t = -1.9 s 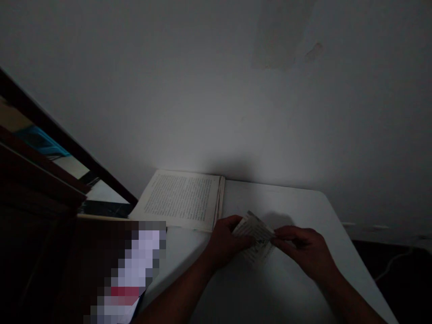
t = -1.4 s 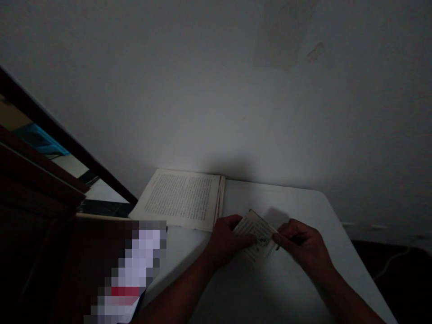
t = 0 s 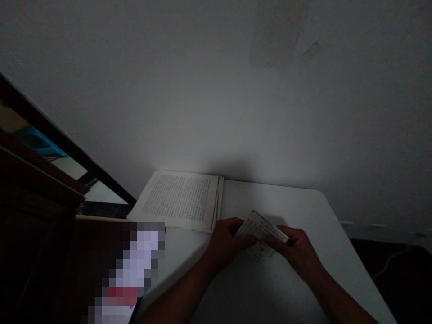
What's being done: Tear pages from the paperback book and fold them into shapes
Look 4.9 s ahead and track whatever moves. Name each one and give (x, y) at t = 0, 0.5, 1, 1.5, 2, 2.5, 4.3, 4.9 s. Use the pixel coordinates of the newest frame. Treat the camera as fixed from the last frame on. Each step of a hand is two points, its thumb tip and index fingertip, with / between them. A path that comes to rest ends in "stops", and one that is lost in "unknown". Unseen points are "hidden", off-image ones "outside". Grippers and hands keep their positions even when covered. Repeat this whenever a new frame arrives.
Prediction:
folded printed book page: (261, 238) (267, 243) (272, 241) (276, 243) (276, 243) (275, 246) (260, 249) (261, 244)
left hand: (258, 241)/(254, 233) (263, 249)/(258, 238) (261, 251)/(252, 236) (259, 249)/(256, 254) (260, 250)/(257, 251) (260, 249)/(258, 247) (262, 250)/(264, 247) (262, 246)/(264, 241)
right hand: (265, 242)/(266, 245) (270, 242)/(264, 242) (275, 238)/(271, 238) (280, 237)/(275, 239) (279, 239)/(271, 238) (277, 241)/(270, 239) (273, 235)/(271, 246) (279, 234)/(273, 243)

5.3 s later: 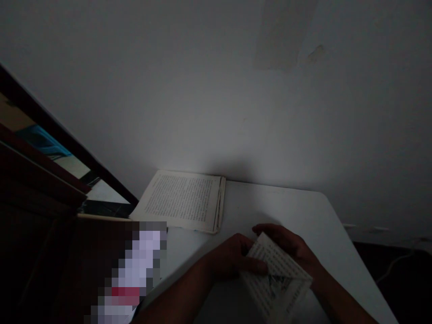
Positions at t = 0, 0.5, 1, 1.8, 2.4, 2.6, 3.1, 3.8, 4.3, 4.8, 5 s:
folded printed book page: (275, 277) (275, 277) (265, 245) (258, 229) (268, 231) (269, 230) (266, 223) stops
left hand: (268, 274)/(274, 269) (269, 262)/(268, 257) (262, 255)/(254, 219) (244, 232)/(245, 220) (250, 237)/(251, 229) (254, 241)/(253, 232) (248, 232)/(248, 230) (249, 227)/(247, 234) (248, 228)/(245, 238) (251, 229)/(244, 235) (252, 230)/(241, 229)
right hand: (274, 250)/(262, 230) (276, 254)/(275, 247) (282, 237)/(277, 221) (287, 235)/(284, 221) (287, 240)/(286, 230) (285, 242)/(285, 234) (290, 238)/(287, 231) (290, 230)/(287, 235) (286, 228)/(286, 236) (287, 227)/(288, 235) (287, 227)/(292, 234)

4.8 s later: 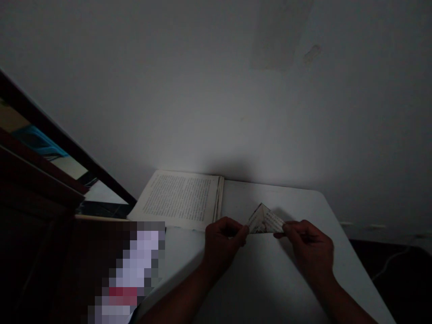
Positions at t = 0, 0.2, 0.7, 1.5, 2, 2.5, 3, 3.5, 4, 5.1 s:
folded printed book page: (264, 221) (264, 221) (255, 242) (259, 234) (262, 238) (260, 239) (261, 242) (262, 246) (262, 248) (264, 251)
left hand: (248, 228)/(242, 234) (249, 229)/(239, 228) (254, 234)/(250, 237) (249, 224)/(251, 237) (251, 227)/(251, 243) (256, 235)/(255, 245) (260, 240)/(257, 251) (263, 244)/(258, 254) (265, 246)/(258, 258) (266, 250)/(259, 261)
right hand: (284, 226)/(285, 233) (284, 226)/(289, 233) (275, 235)/(293, 237) (263, 240)/(265, 253) (268, 242)/(270, 255) (267, 242)/(265, 250) (267, 243)/(267, 253) (268, 244)/(268, 250) (268, 241)/(269, 251) (272, 237)/(272, 249)

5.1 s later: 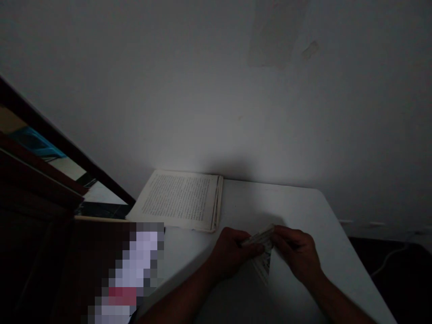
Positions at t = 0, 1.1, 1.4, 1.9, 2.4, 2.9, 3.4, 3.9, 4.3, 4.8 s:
folded printed book page: (263, 250) (265, 255) (260, 245) (255, 237) (252, 233) (248, 230) (247, 227) (246, 226) (248, 224) (256, 225)
left hand: (264, 249)/(258, 260) (267, 257)/(259, 267) (261, 244)/(260, 251) (257, 236)/(257, 244) (253, 231)/(251, 240) (250, 228)/(248, 237) (249, 226)/(247, 235) (248, 224)/(248, 231) (247, 222)/(248, 225) (245, 220)/(246, 231)
right hand: (271, 236)/(271, 248) (276, 231)/(271, 237) (270, 235)/(267, 246) (263, 242)/(265, 253) (260, 245)/(263, 259) (258, 250)/(263, 264) (258, 255)/(262, 267) (259, 257)/(262, 270) (261, 254)/(265, 265) (265, 244)/(265, 252)

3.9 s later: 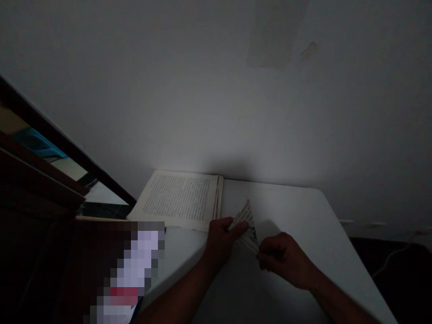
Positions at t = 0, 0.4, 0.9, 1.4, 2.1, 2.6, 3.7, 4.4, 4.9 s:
folded printed book page: (246, 226) (248, 223) (255, 224) (267, 233) (266, 234) (266, 236) (263, 240) (261, 243) (256, 251)
left hand: (247, 224)/(248, 231) (247, 222)/(248, 224) (244, 219)/(246, 231) (251, 227)/(253, 240) (251, 229)/(253, 241) (253, 230)/(254, 240) (258, 238)/(257, 250) (255, 232)/(254, 243) (255, 230)/(254, 242)
right hand: (258, 257)/(262, 269) (261, 254)/(264, 264) (265, 243)/(265, 252) (272, 233)/(274, 247) (269, 231)/(271, 244) (267, 233)/(267, 242) (266, 239)/(267, 250) (263, 241)/(269, 254) (259, 248)/(272, 261)

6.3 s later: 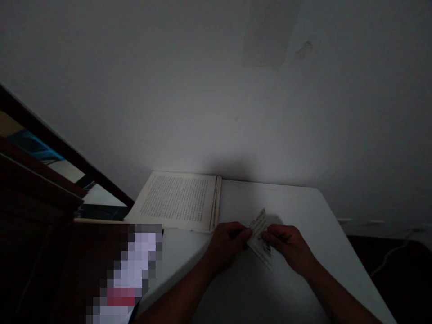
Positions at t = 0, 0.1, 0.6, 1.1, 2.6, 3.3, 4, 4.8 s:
folded printed book page: (259, 238) (259, 238) (259, 237) (259, 238) (258, 235) (257, 235) (256, 229) (255, 231)
left hand: (252, 231)/(251, 243) (252, 231)/(251, 243) (251, 232)/(251, 244) (251, 231)/(251, 243) (248, 227)/(247, 226) (248, 228)/(248, 227) (255, 240)/(248, 219) (245, 230)/(246, 218)
right hand: (263, 235)/(268, 248) (263, 235)/(267, 247) (263, 236)/(268, 249) (262, 235)/(268, 248) (263, 232)/(268, 247) (263, 239)/(258, 240) (262, 236)/(260, 238) (267, 232)/(263, 231)

